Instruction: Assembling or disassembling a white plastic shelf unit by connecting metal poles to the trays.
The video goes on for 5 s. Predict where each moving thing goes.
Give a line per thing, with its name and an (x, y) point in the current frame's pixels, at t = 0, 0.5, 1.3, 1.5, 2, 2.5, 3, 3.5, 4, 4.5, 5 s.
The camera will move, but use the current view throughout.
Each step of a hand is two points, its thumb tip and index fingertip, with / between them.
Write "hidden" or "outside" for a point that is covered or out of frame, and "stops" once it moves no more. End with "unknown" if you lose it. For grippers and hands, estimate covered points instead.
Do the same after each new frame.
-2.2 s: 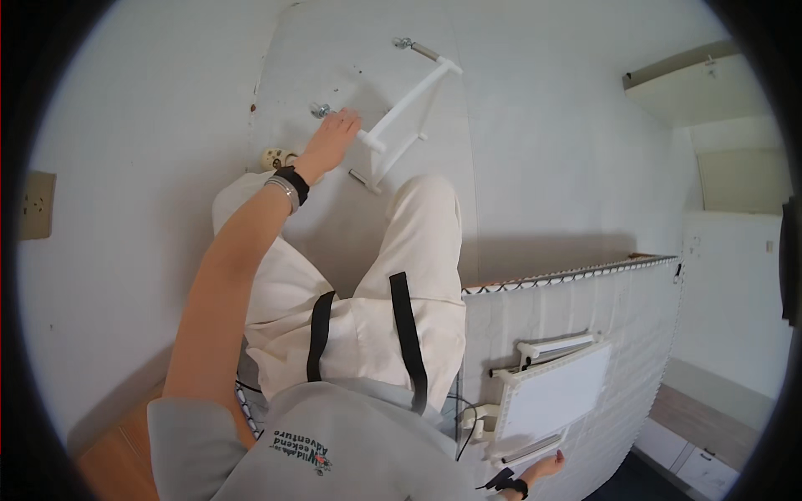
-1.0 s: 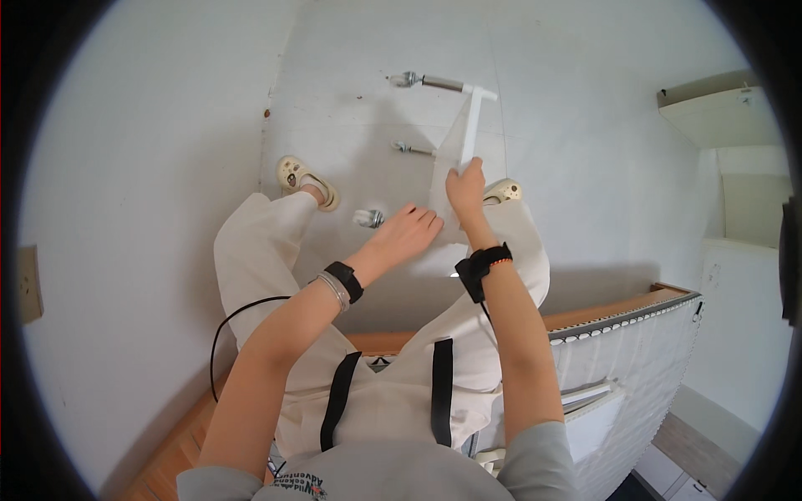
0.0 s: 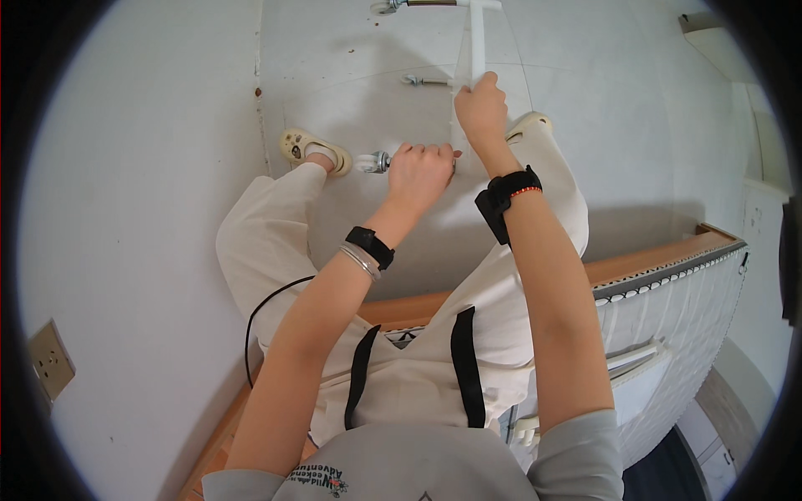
white plastic shelf tray: (470, 71) (472, 72) (477, 79) (479, 82) (476, 90) (477, 90) (486, 96) (485, 95) (478, 96) (483, 95) (491, 101)
metal pole with caster wheel: (403, 160) (404, 164) (422, 170) (427, 171) (426, 172) (432, 173) (444, 173) (442, 173) (432, 174) (440, 172) (459, 176)
left hand: (446, 160)/(438, 163) (442, 170)/(433, 169) (461, 166)/(458, 166) (468, 167)/(463, 169) (467, 170)/(460, 172) (466, 179)/(461, 177) (476, 168)/(475, 169) (479, 168)/(473, 172) (465, 173)/(459, 176) (474, 171)/(474, 172) (502, 170)/(493, 177)
right hand: (468, 90)/(483, 89) (468, 90)/(483, 87) (480, 104)/(499, 101) (483, 106)/(504, 105) (476, 103)/(498, 102) (479, 104)/(501, 103) (493, 106)/(513, 106) (491, 107)/(513, 105) (480, 103)/(502, 102) (489, 104)/(511, 104) (506, 109)/(529, 110)

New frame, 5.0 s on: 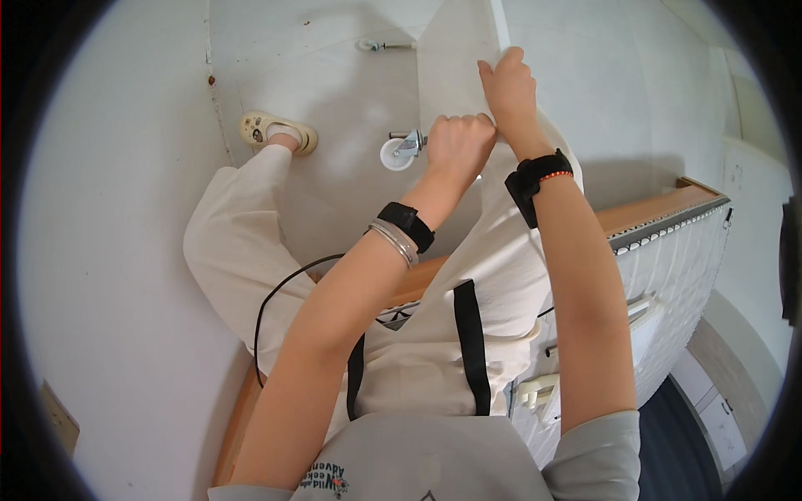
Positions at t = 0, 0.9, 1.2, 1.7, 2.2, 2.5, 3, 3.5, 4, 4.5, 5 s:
white plastic shelf tray: (461, 60) (470, 85) (446, 63) (412, 44) (417, 58) (417, 58) (417, 58) (417, 58) (409, 68) (372, 80) (368, 58)
metal pole with caster wheel: (436, 140) (390, 174) (440, 106) (411, 95) (613, 295) (641, 442) (606, 421) hidden hidden hidden hidden
metal pole with caster wheel: hidden hidden hidden outside outside outside outside outside (326, 17) (303, 88) (416, 175)
left hand: (482, 131)/(473, 139) (416, 187)/(393, 190) (465, 120)/(432, 130) (465, 106)/(426, 126) (497, 218)/(504, 180) (448, 212)/(446, 182) (395, 170)/(394, 147) (346, 83)/(338, 74) (354, 121)/(345, 106) (304, 100)/(279, 89) (370, 107)/(338, 87)
right hand: (482, 66)/(507, 66) (506, 61)/(536, 63) (477, 71)/(505, 69) (413, 157)/(431, 107) (579, 286)/(576, 280) (623, 380)/(619, 381) (603, 361)/(614, 365) (500, 136)/(518, 114) (432, 90)/(448, 85) (428, 91)/(434, 75) (424, 40)/(411, 38)

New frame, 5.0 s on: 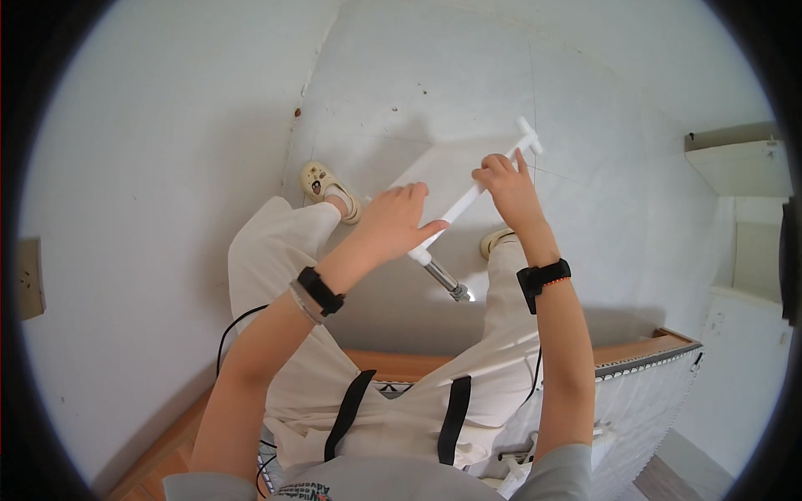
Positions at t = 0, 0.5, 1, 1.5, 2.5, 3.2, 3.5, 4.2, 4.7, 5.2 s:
white plastic shelf tray: (454, 182) (447, 171) (436, 156) (446, 169) (439, 177) (456, 181) (462, 184) (439, 175) (454, 182) (452, 186)
metal pole with caster wheel: (447, 281) (443, 268) (463, 251) (468, 259) (460, 259) (466, 261) (462, 265) (468, 260) (482, 262) (483, 262)
left hand: (443, 220)/(425, 193) (439, 219)/(422, 211) (433, 211)/(417, 207) (452, 207)/(431, 201) (443, 195)/(443, 161) (454, 203)/(460, 168) (456, 204)/(467, 170) (438, 201)/(442, 163) (455, 207)/(460, 170) (459, 207)/(460, 175)
right hand: (492, 181)/(484, 176) (427, 265)/(428, 247) (446, 252)/(451, 247) (442, 274)/(464, 272) (437, 250)/(440, 250) (434, 253)/(443, 249) (439, 255)/(443, 253) (447, 247)/(448, 252) (460, 253)/(467, 255) (457, 256)/(466, 253)

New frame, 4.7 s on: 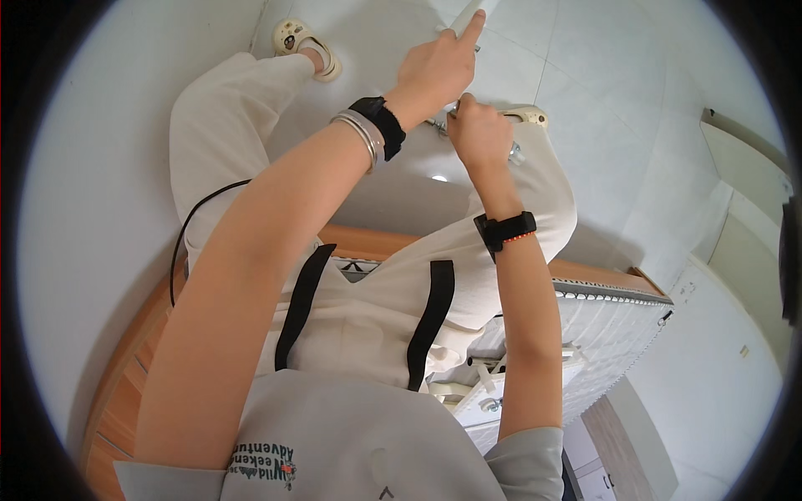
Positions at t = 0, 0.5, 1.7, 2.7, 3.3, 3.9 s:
white plastic shelf tray: (466, 28) (463, 32) (470, 40) (480, 40) (452, 21) (463, 23)
metal pole with caster wheel: (482, 130) (484, 130) (471, 130) (468, 136) (447, 126) (453, 113)
left hand: (462, 58)/(475, 19) (468, 59)/(474, 25) (461, 56)/(488, 23) (470, 58)/(496, 32) (442, 43)/(463, 11) (451, 43)/(470, 13)
right hand: (458, 115)/(466, 118) (454, 117)/(464, 116) (443, 113)/(452, 114) (442, 117)/(450, 120) (423, 105)/(428, 108) (424, 104)/(436, 108)

